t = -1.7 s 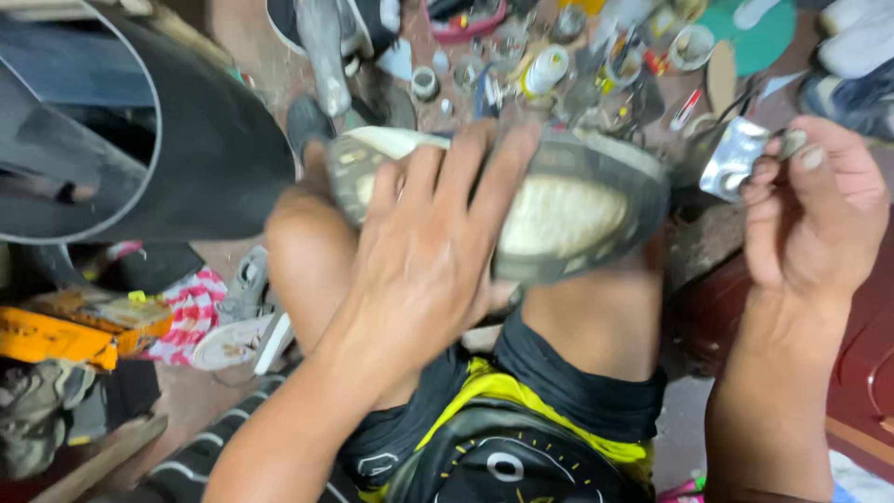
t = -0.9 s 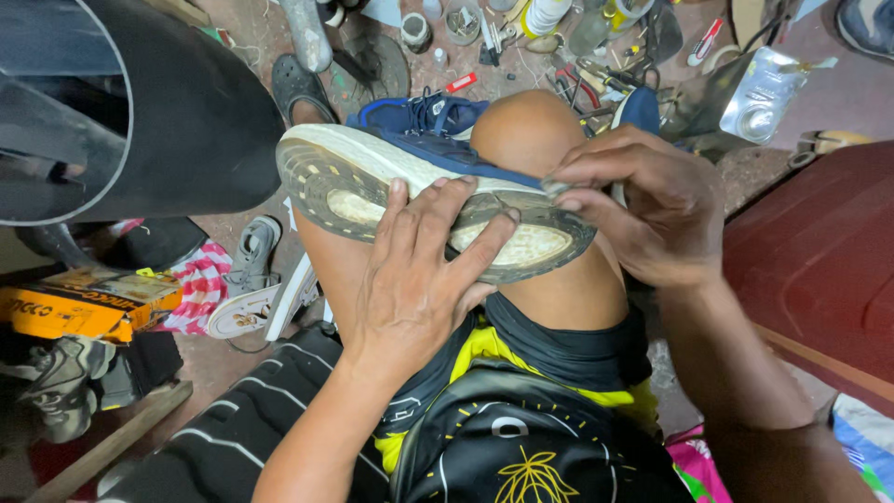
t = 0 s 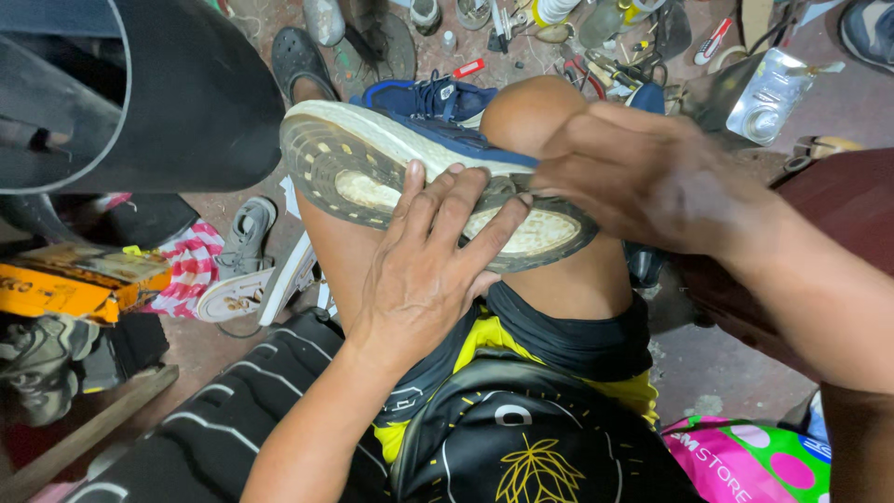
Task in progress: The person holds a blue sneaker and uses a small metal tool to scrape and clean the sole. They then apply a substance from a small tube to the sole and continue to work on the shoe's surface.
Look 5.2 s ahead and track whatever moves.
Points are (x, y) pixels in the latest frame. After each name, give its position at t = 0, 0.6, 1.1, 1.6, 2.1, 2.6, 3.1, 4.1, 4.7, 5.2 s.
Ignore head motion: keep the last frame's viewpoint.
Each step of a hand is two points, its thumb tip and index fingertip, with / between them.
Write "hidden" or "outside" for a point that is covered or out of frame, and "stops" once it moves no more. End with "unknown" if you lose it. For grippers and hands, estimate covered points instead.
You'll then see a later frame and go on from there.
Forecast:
blue sneaker with white midsole and worn gray sole: (439, 186) (450, 186) (445, 187) (447, 185) (451, 183) (452, 183) (453, 190) hidden (522, 244) (510, 239)
small gray scraping tool: (524, 182) hidden hidden (521, 165) (519, 164) (526, 165) (570, 160) hidden hidden hidden
left hand: (491, 280)/(519, 200) (517, 285)/(499, 170) (510, 220)/(500, 158) (517, 223)/(502, 161) (518, 222)/(502, 159) (521, 223)/(502, 161) (524, 209)/(506, 162) unknown
right hand: (572, 198)/(542, 179) (568, 198)/(540, 178) (556, 203)/(545, 188) (554, 197)/(546, 179) (558, 192)/(548, 174) (563, 192)/(546, 174) (582, 166)/(585, 149) (366, 186)/(353, 174) (542, 194)/(547, 174) (530, 211)/(533, 199)

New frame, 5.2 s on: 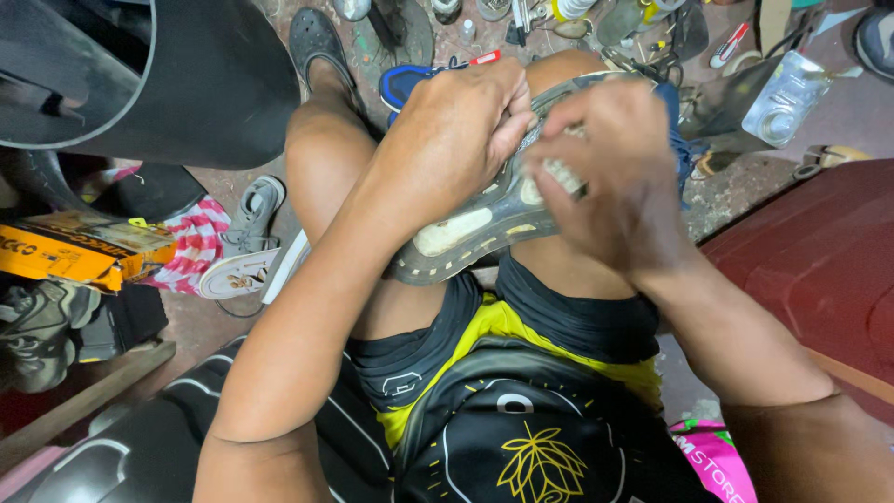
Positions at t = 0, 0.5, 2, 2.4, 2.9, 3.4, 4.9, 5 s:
blue sneaker with white midsole and worn gray sole: (520, 189) (526, 180) (527, 169) (522, 177) (528, 175) (524, 180) (529, 175) (536, 173)
left hand: (526, 118)/(512, 104) (538, 116)/(522, 102) (503, 169)/(502, 116) (498, 169)/(495, 144) (494, 173)/(491, 161) (501, 166)/(498, 157) stops
right hand: (541, 163)/(546, 147) (527, 182)/(532, 168) (541, 152)/(547, 144) (537, 156)/(548, 147) (507, 205)/(514, 193) (539, 165)/(547, 159) (524, 192)/(523, 181) (527, 207)/(529, 199)

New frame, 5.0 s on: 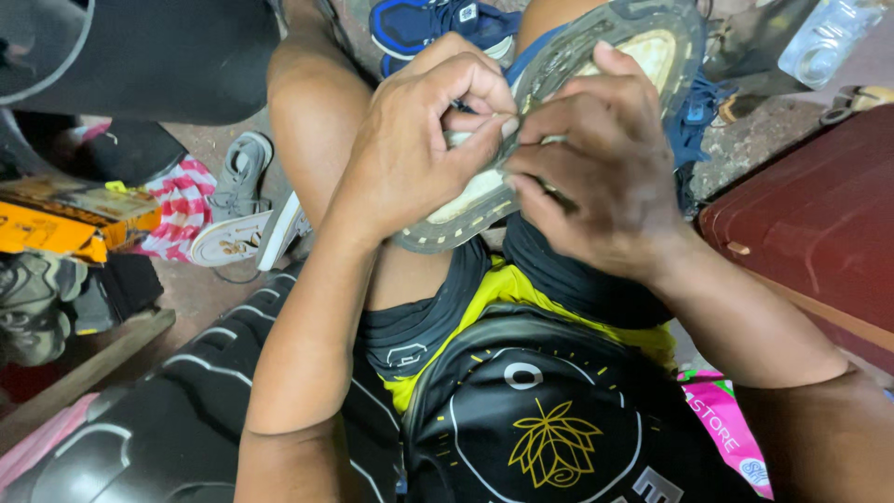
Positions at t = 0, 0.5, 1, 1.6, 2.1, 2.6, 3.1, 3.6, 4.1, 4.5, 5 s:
blue sneaker with white midsole and worn gray sole: (542, 131) (543, 147) (535, 151) (539, 142) (540, 137) (530, 149) (528, 145) (555, 129) (546, 142) stops
small gray scraping tool: hidden (554, 95) (545, 93) (610, 44) (600, 42) (631, 43) (663, 44) (694, 45) (602, 51) (606, 49) (612, 46)
left hand: (506, 122)/(497, 107) (523, 105)/(520, 93) (498, 125)/(521, 84) (549, 89)/(529, 54) (536, 67)/(531, 51) (539, 66)/(534, 46) (533, 74)/(529, 51) (588, 53)/(579, 22) (578, 43)/(576, 28) (567, 56)/(575, 29) (565, 60)/(581, 26)
right hand: (531, 170)/(534, 162) (561, 115)/(575, 103) (558, 113)/(563, 100) (640, 83)/(645, 62) (617, 80)/(623, 58) (565, 111)/(570, 92) (574, 99)/(576, 88) (708, 65)/(724, 55) (628, 77)/(638, 64) (591, 97)/(605, 86) (627, 84)/(641, 66)

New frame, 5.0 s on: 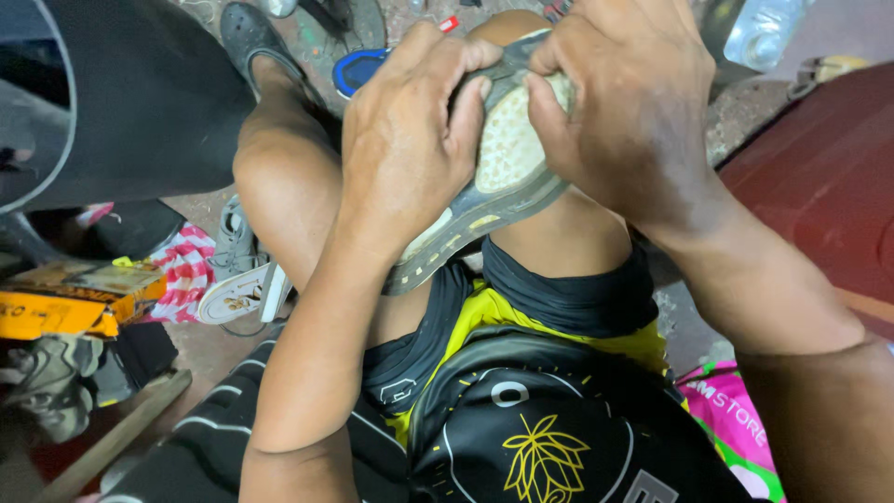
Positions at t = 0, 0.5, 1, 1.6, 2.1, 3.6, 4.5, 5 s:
blue sneaker with white midsole and worn gray sole: (478, 168) (475, 167) (473, 169) (466, 169) (458, 178) (487, 166) (477, 173) (497, 168)
small gray scraping tool: (521, 67) (526, 63) (554, 60) (510, 77) hidden (563, 66) (539, 76) outside
left hand: (480, 87)/(486, 55) (478, 79)/(481, 48) (476, 90)/(479, 64) (460, 97)/(473, 61) (455, 88)/(463, 57) (497, 76)/(490, 58) (496, 93)/(485, 43) (525, 128)/(512, 100)
right hand: (543, 99)/(547, 83) (561, 91)/(565, 82) (595, 87)/(594, 76) (537, 101)/(540, 94) (483, 140)/(484, 132) (587, 77)/(585, 74) (569, 92)/(576, 88) (619, 3)/outside

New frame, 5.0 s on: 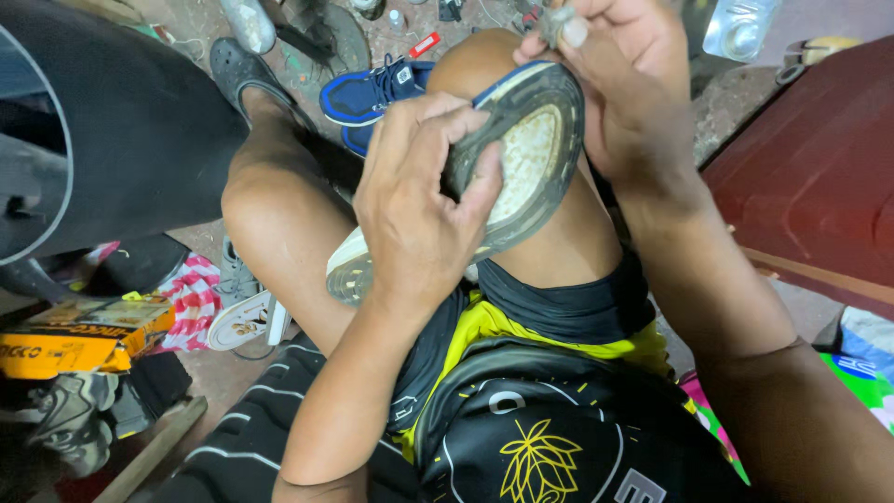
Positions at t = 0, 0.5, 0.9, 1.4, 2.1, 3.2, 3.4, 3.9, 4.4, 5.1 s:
blue sneaker with white midsole and worn gray sole: (467, 187) (456, 211) (454, 219) (459, 212) (447, 220) (380, 146) (363, 150) (352, 156) (361, 147) (388, 145)
small gray scraping tool: (555, 25) (560, 131) hidden hidden (518, 184) (513, 193) (501, 192) (472, 211) (495, 203) (527, 194)
left hand: (491, 148)/(474, 124) (508, 203)/(497, 208) (511, 198)/(496, 199) (515, 198)/(500, 197) (518, 200)/(500, 200) (478, 211)/(462, 216) (467, 210)/(449, 225) (457, 211)/(438, 206) (460, 213)/(443, 205) (464, 224)/(480, 205)
right hand: (570, 28)/(561, 20) (563, 133)/(566, 123) (556, 165)/(525, 164) (597, 156)/(566, 152) (534, 164)/(526, 162) (517, 185)/(533, 184) (514, 194)/(523, 179) (516, 212)/(485, 198) (530, 207)/(501, 195) (533, 189)/(535, 179)

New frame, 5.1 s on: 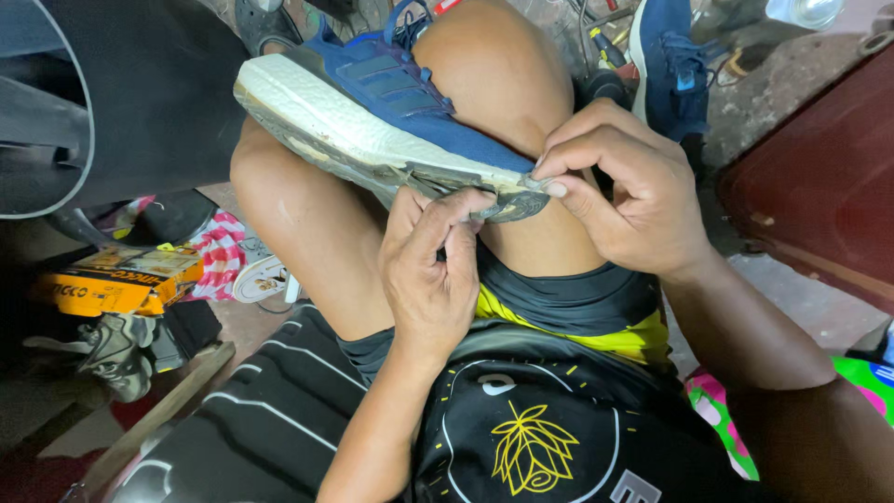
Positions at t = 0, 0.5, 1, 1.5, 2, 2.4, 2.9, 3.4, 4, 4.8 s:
blue sneaker with white midsole and worn gray sole: (386, 126) (361, 131) (355, 132) (366, 136) (367, 138) (354, 134) (356, 141) stops
small gray scraping tool: (536, 184) (517, 186) (499, 188) (526, 172) (497, 203) hidden hidden hidden hidden (473, 214)
left hand: (465, 214)/(483, 195) (457, 208)/(454, 194) (457, 207)/(440, 188) (458, 209)/(442, 187) (457, 212)/(413, 174) (457, 208)/(403, 161) (453, 209)/(403, 156) (454, 200)/(406, 153) (463, 204)/(419, 157) (457, 207)/(426, 164)
right hand: (544, 179)/(546, 169) (562, 211)/(514, 190) (547, 203)/(511, 188) (545, 177)/(533, 166) (531, 205)/(512, 196) (540, 211)/(486, 196) (560, 210)/(506, 195) (531, 237)/(516, 232) (515, 225)/(490, 210) (515, 220)/(495, 215)

